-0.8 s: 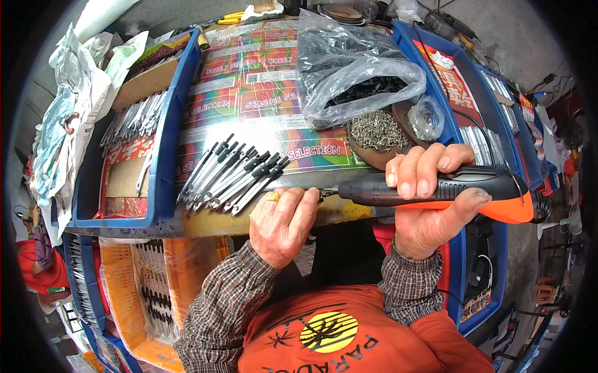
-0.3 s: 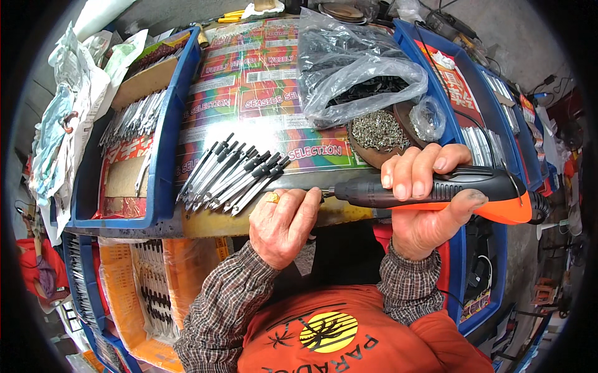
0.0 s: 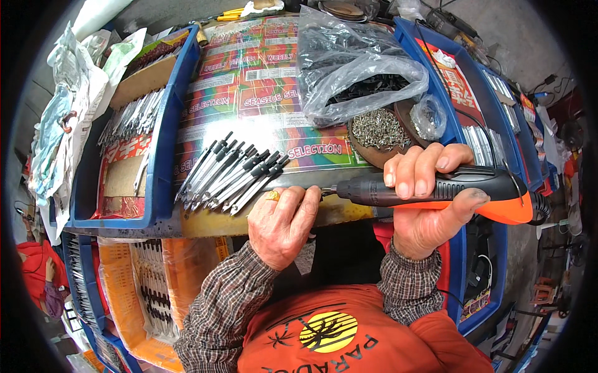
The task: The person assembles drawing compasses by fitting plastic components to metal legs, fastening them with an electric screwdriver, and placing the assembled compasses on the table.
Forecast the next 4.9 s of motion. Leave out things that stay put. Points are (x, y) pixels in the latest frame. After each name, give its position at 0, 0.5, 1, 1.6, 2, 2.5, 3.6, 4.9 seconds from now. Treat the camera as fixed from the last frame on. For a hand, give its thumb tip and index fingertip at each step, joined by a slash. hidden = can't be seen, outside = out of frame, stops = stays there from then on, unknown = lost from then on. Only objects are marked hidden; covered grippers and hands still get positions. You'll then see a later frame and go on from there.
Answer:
black and orange electric screwdriver: (444, 193) (445, 197) (428, 220) (409, 241) (398, 247) (390, 248) (350, 247) (321, 253)
metal drawing compass with black plastic head: hidden (305, 207) (287, 232) (297, 232) (300, 226) (302, 225) hidden (303, 226)
left hand: (305, 211)/(315, 187) (301, 213)/(302, 198) (290, 240)/(290, 230) (300, 236)/(303, 232) (303, 232)/(305, 233) (304, 232)/(305, 233) unknown

